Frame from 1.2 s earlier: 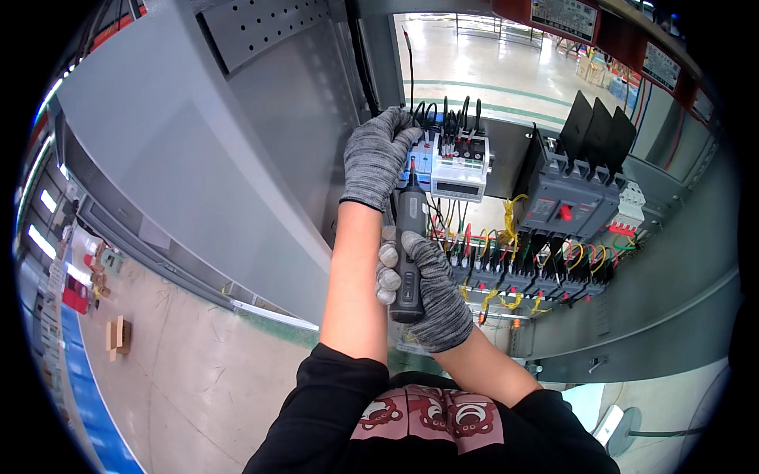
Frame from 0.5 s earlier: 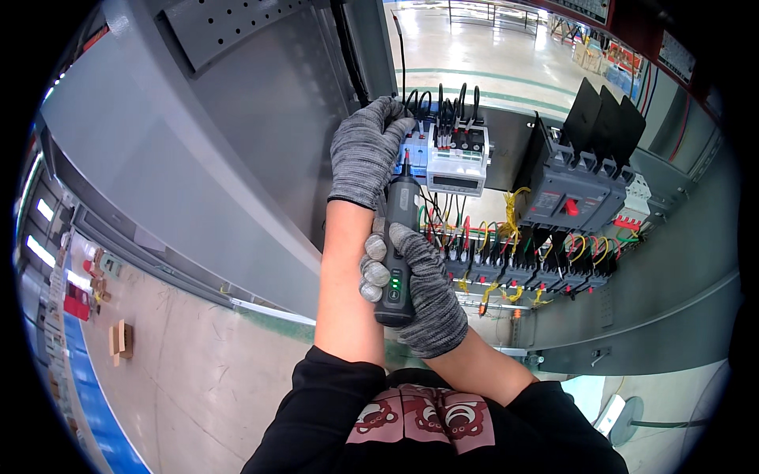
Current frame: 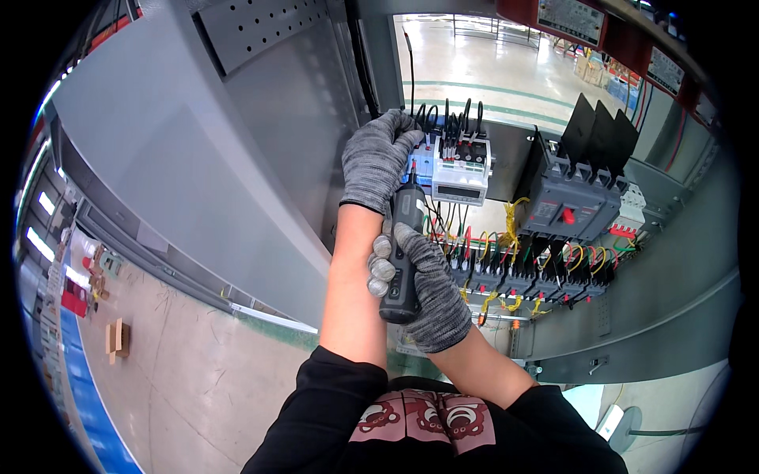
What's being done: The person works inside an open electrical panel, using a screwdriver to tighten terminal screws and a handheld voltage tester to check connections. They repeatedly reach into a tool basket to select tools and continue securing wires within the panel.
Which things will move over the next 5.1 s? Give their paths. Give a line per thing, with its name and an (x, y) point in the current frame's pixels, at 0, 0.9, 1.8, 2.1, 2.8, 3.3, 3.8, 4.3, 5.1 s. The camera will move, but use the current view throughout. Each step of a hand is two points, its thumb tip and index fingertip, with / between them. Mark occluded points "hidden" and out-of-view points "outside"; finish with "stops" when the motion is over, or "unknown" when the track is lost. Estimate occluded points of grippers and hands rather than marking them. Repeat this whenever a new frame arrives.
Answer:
dark gray electric screwdriver: (404, 246) (400, 238) (435, 315) (458, 317) (462, 299) (456, 294) (443, 292) (421, 260) (406, 253)
black wire with stripped end: (412, 72) (412, 72) (403, 62) (398, 88) (406, 113) (401, 103) (400, 108) (401, 110) (403, 104)
left hand: (418, 134)/(407, 124) (407, 133)/(407, 126) (405, 67)/(410, 67) (394, 68)/(407, 80) (417, 138)/(406, 130) (399, 125)/(386, 117) (399, 131)/(388, 124) (403, 134)/(395, 126) (400, 128)/(391, 122)
right hand: (403, 227)/(389, 230) (390, 217)/(383, 222) (431, 310)/(424, 314) (451, 319)/(447, 313) (455, 308)/(445, 290) (447, 302)/(442, 289) (434, 299)/(427, 287) (412, 263)/(408, 263) (399, 243)/(387, 250)

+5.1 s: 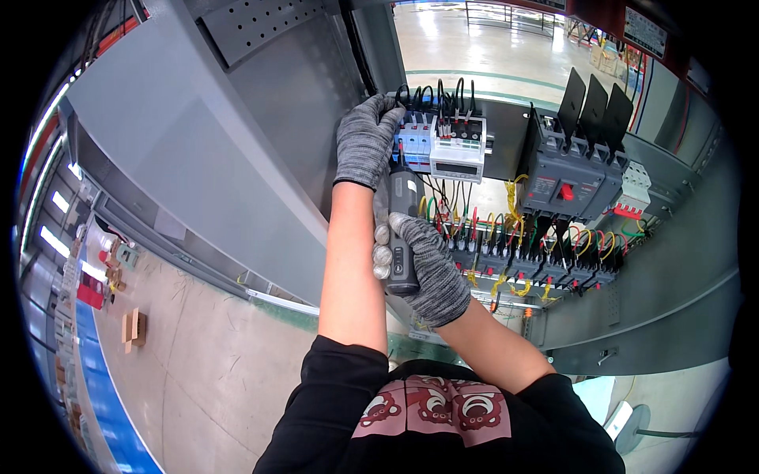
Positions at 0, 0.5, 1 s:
right hand: (396, 218)/(385, 225) (386, 208)/(377, 210) (386, 199)/(380, 203)

